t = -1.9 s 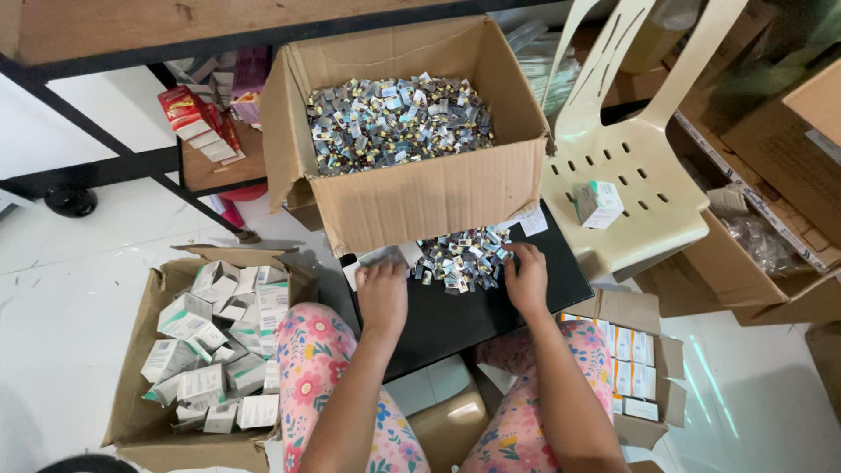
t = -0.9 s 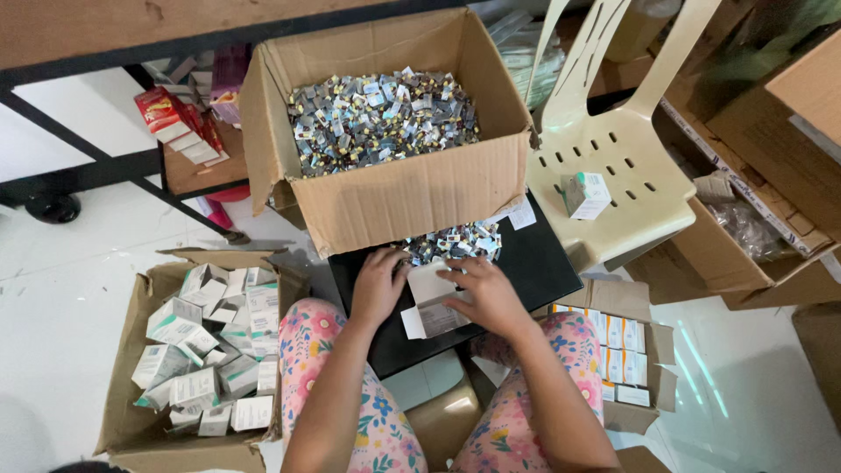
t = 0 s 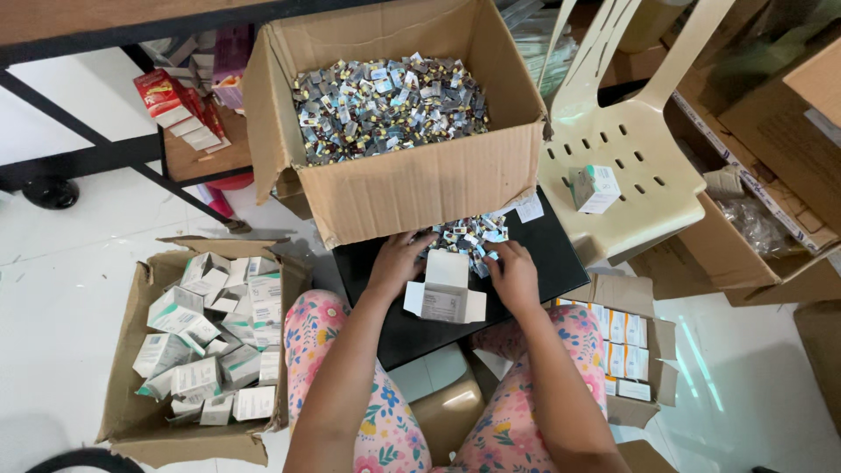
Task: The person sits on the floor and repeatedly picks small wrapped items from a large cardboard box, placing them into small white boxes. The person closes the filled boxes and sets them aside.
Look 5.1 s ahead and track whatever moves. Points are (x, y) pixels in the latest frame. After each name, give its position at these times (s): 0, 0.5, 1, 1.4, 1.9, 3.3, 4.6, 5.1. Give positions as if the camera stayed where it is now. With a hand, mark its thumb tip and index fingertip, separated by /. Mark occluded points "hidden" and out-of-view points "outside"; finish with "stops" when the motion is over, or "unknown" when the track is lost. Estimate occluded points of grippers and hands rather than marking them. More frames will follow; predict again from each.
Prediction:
small foil capsule packet: hidden (413, 243) (411, 271) (432, 294) (428, 290) hidden hidden hidden
small foil capsule packet: hidden (491, 242) (472, 260) (463, 270) (464, 281) hidden hidden hidden
left hand: (425, 262)/(431, 239) (415, 243)/(414, 237) (407, 263)/(409, 259) (428, 285)/(431, 281) (423, 283)/(429, 280) (423, 278)/(425, 268) (395, 243)/(391, 236) (399, 255)/(400, 245)
right hand: (486, 259)/(488, 249) (484, 254)/(488, 244) (473, 270)/(481, 261) (465, 277)/(470, 265) (461, 291)/(456, 277) (510, 245)/(513, 230) (484, 247)/(487, 234) (464, 304)/(452, 272)

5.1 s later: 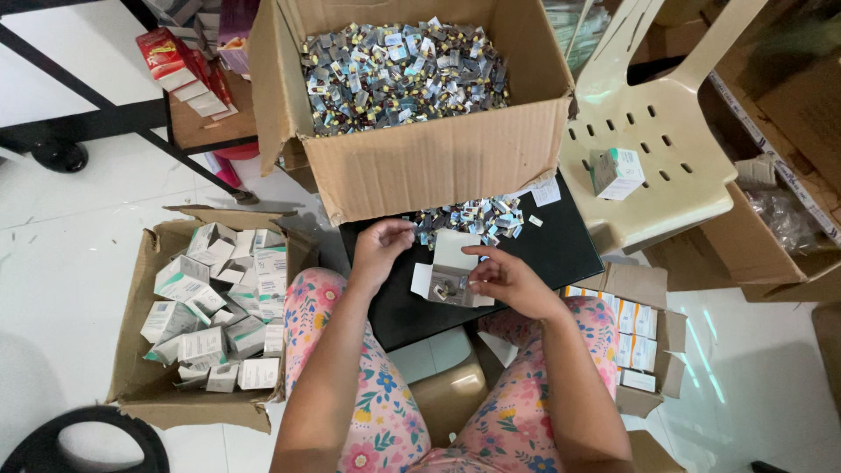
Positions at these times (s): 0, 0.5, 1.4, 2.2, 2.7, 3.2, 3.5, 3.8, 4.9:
left hand: (411, 237)/(411, 227) (446, 279)/(448, 271) (418, 256)/(413, 236) (397, 244)/(395, 221) (425, 244)/(423, 239) (417, 236)/(415, 226) (422, 235)/(421, 222) (417, 233)/(415, 219) (425, 234)/(421, 233)
right hand: (476, 291)/(465, 257) (477, 280)/(468, 260) (500, 266)/(504, 252) (505, 253)/(508, 244) (496, 257)/(497, 252) (511, 247)/(513, 240) (503, 247)/(502, 243) (498, 255)/(499, 251) (489, 248)/(495, 241)

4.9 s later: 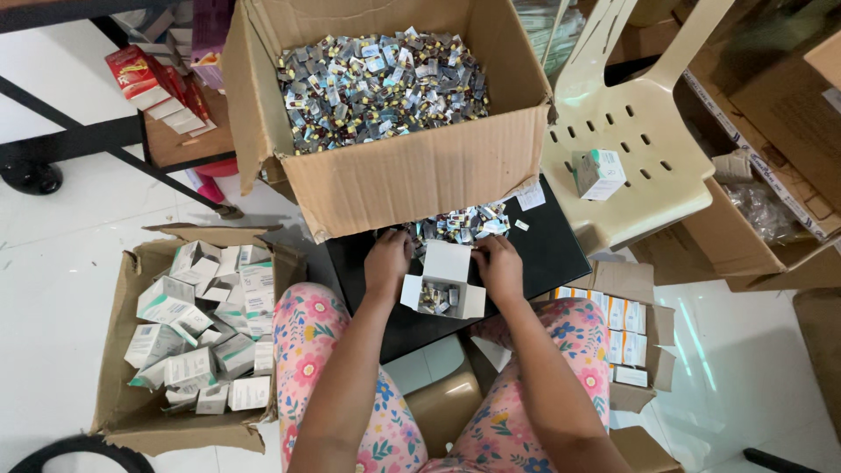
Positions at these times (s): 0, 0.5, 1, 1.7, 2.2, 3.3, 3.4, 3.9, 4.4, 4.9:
left hand: (410, 242)/(406, 242) (409, 252)/(406, 249) (429, 284)/(426, 280) (412, 258)/(413, 248) (420, 252)/(422, 238) (417, 262)/(417, 255) (411, 251)/(411, 244) (421, 249)/(421, 240) (410, 249)/(406, 244) (441, 285)/(438, 280)
right hand: (474, 253)/(480, 246) (478, 273)/(475, 263) (463, 280)/(462, 270) (506, 245)/(505, 239) (485, 244)/(484, 233) (481, 262)/(477, 256) (490, 247)/(487, 242) (478, 241)/(480, 233) (475, 271)/(470, 264) (452, 285)/(450, 269)

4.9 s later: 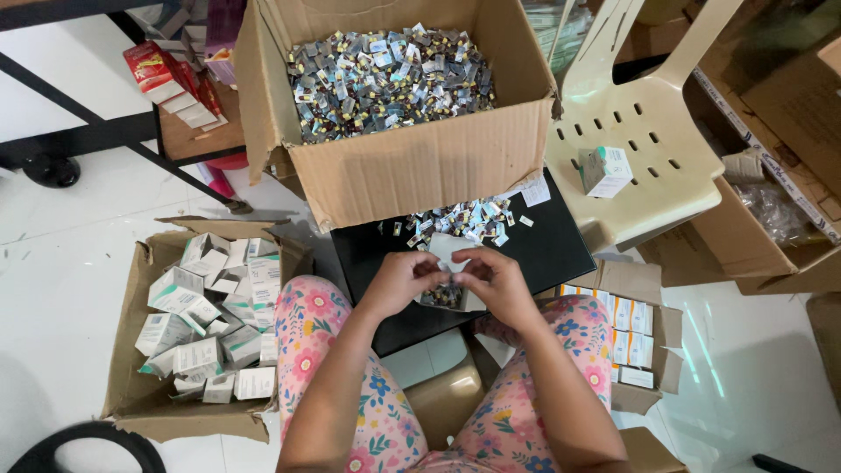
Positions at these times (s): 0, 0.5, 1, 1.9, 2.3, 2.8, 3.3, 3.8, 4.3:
left hand: (445, 278)/(442, 273) (445, 281)/(444, 270) (446, 293)/(446, 279) (422, 244)/(421, 239) (430, 263)/(431, 255) (449, 294)/(443, 284) (392, 245)/(389, 231) (412, 244)/(408, 239) (402, 243)/(401, 225)
right hand: (456, 278)/(455, 262) (453, 281)/(452, 273) (483, 257)/(482, 250) (485, 239)/(489, 228) (471, 286)/(465, 276) (470, 295)/(465, 277) (499, 247)/(501, 241) (487, 245)/(486, 240) (487, 264)/(487, 253)

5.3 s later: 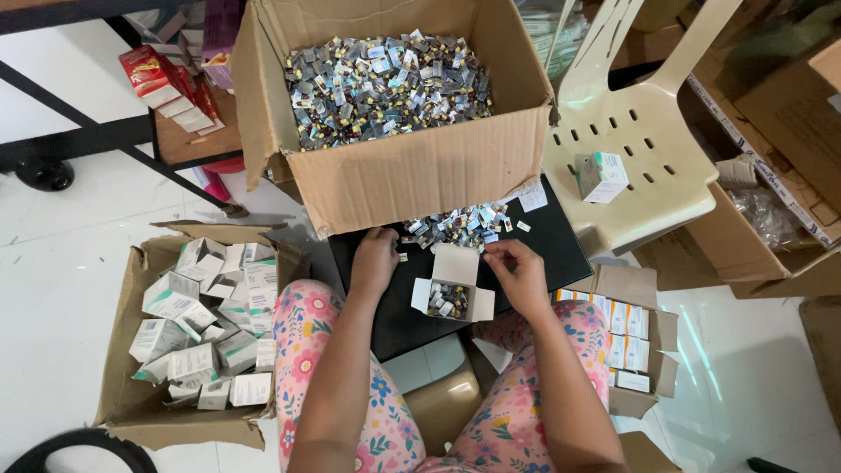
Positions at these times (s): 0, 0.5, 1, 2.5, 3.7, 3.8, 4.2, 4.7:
left hand: (392, 250)/(395, 237) (445, 298)/(446, 281) (401, 261)/(401, 247) (409, 252)/(407, 235) (419, 246)/(415, 242) (417, 246)/(412, 244) (419, 251)/(413, 249) (443, 288)/(441, 283)
right hand: (488, 258)/(489, 247) (495, 250)/(495, 244) (490, 245)/(487, 234) (489, 252)/(487, 244) (477, 248)/(475, 241) (480, 242)/(482, 233) (459, 284)/(460, 270) (493, 252)/(494, 246)

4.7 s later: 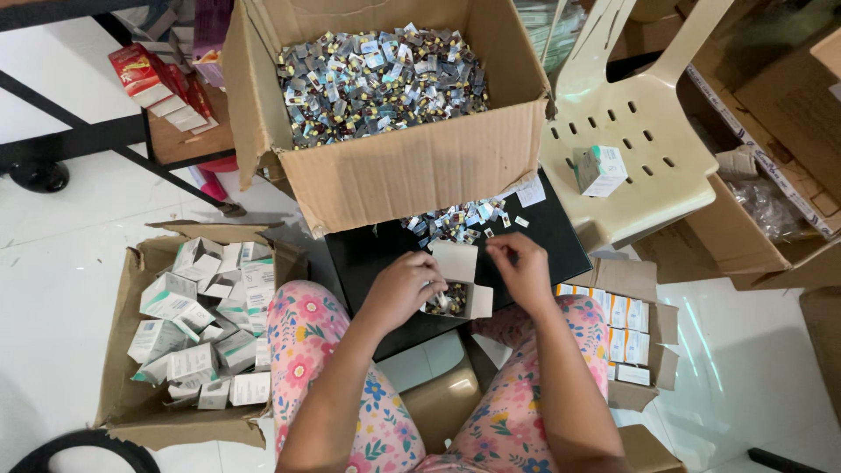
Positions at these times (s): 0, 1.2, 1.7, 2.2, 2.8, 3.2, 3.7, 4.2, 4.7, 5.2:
left hand: (441, 286)/(439, 281) (444, 289)/(444, 280) (417, 238)/(412, 227) (412, 239)/(413, 230) (403, 235)/(399, 231) (415, 247)/(412, 242) (443, 282)/(446, 269) (414, 249)/(409, 232) (410, 248)/(413, 242) (420, 271)/(421, 262)
right hand: (491, 249)/(492, 243) (481, 262)/(482, 256) (491, 246)/(491, 241) (484, 244)/(486, 237) (464, 284)/(465, 277) (468, 274)/(468, 265) (468, 276)/(462, 268) (479, 257)/(479, 236) (476, 250)/(479, 245) (461, 277)/(462, 266)

